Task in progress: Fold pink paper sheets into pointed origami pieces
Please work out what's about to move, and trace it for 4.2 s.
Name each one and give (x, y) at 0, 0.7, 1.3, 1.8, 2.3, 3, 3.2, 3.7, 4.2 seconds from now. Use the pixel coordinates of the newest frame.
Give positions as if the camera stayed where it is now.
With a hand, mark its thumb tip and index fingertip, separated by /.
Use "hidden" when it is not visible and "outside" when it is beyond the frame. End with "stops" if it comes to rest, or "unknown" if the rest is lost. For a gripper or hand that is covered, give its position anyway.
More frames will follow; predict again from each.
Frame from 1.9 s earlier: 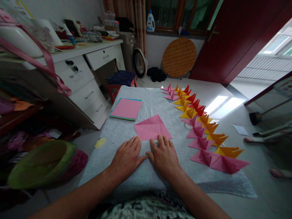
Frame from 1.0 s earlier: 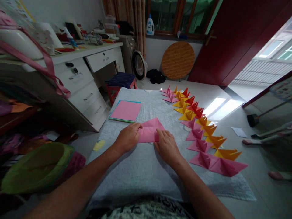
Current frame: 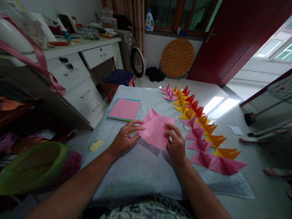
left hand: (139, 134)/(145, 129) (137, 130)/(142, 131) (141, 135)/(144, 128) (143, 135)/(146, 136) (140, 133)/(144, 132) (137, 135)/(136, 138) (136, 134)/(136, 137) (137, 137)/(138, 140) (136, 133)/(136, 136)
right hand: (169, 136)/(164, 137) (167, 138)/(162, 138) (152, 140)/(153, 144) (158, 139)/(155, 137) (164, 139)/(160, 139) (154, 142)/(153, 144) (150, 145)/(148, 146) (154, 139)/(153, 142) (156, 137)/(157, 141)

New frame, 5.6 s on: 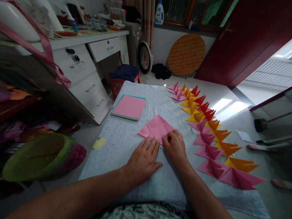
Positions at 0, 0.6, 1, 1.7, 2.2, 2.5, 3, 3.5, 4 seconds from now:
left hand: (163, 164)/(160, 143) (163, 166)/(158, 142) (163, 166)/(157, 142) (162, 166)/(157, 143) (159, 165)/(156, 143) (157, 165)/(152, 141) (149, 163)/(147, 140) (136, 145)/(137, 133) (139, 135)/(140, 134)
right hand: (166, 136)/(166, 141) (166, 135)/(166, 140) (168, 135)/(168, 139) (169, 137)/(167, 136) (159, 147)/(152, 143) (160, 147)/(152, 143) (159, 148)/(152, 144) (159, 148)/(152, 143) (165, 138)/(167, 127)

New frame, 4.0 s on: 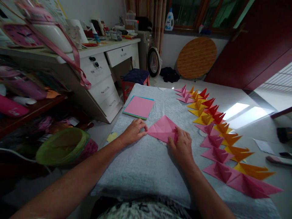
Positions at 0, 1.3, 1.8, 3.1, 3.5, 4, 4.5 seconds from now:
left hand: (146, 133)/(147, 132) (143, 130)/(144, 131) (158, 154)/(161, 141) (144, 149)/(141, 134) (165, 160)/(164, 141) (164, 160)/(162, 140) (162, 159)/(158, 138)
right hand: (171, 137)/(173, 127) (171, 137)/(172, 141) (171, 137)/(171, 140) (171, 137)/(171, 141) (171, 137)/(172, 140) (175, 138)/(172, 137) (160, 160)/(163, 143)

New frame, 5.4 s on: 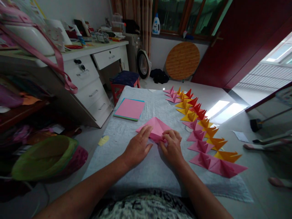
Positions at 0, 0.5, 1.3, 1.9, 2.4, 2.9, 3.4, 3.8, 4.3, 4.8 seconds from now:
left hand: (149, 143)/(153, 130) (144, 140)/(149, 140) (139, 140)/(146, 136) (140, 138)/(145, 137) (141, 138)/(142, 141) (144, 139)/(143, 139) (143, 137)/(141, 138) (152, 145)/(155, 141) (157, 168)/(154, 144) (141, 139)/(142, 137)
right hand: (161, 140)/(160, 141) (166, 143)/(164, 134) (162, 149)/(157, 146) (163, 148)/(157, 145) (163, 145)/(159, 145) (163, 138)/(165, 142) (165, 137)/(165, 139) (165, 136)/(165, 135) (165, 137)/(165, 133) (165, 136)/(165, 131)

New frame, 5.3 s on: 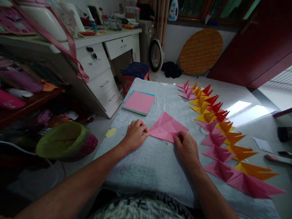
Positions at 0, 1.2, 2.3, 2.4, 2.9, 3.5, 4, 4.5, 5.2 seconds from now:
left hand: (148, 134)/(148, 134) (144, 132)/(145, 133) (162, 168)/(161, 140) (161, 167)/(160, 141) (149, 135)/(148, 134) (146, 134)/(146, 134) (142, 133)/(145, 131) (163, 166)/(162, 143) (151, 144)/(153, 134)

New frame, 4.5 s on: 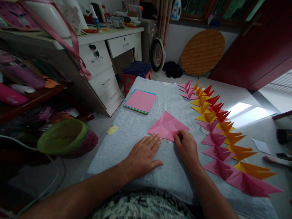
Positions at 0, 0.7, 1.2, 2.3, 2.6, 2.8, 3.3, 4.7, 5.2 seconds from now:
left hand: (164, 164)/(163, 141) (152, 142)/(154, 132) (150, 134)/(151, 135) (149, 131)/(149, 133) (149, 131)/(148, 133) (149, 131)/(148, 133) (149, 131)/(149, 132) (149, 148)/(151, 135) (151, 148)/(152, 136)
right hand: (177, 135)/(176, 137) (177, 135)/(176, 137) (174, 138)/(178, 142) (175, 136)/(176, 140) (176, 136)/(176, 139) (177, 136)/(177, 139) (171, 139)/(166, 137) (164, 144)/(155, 135) (181, 150)/(170, 138)

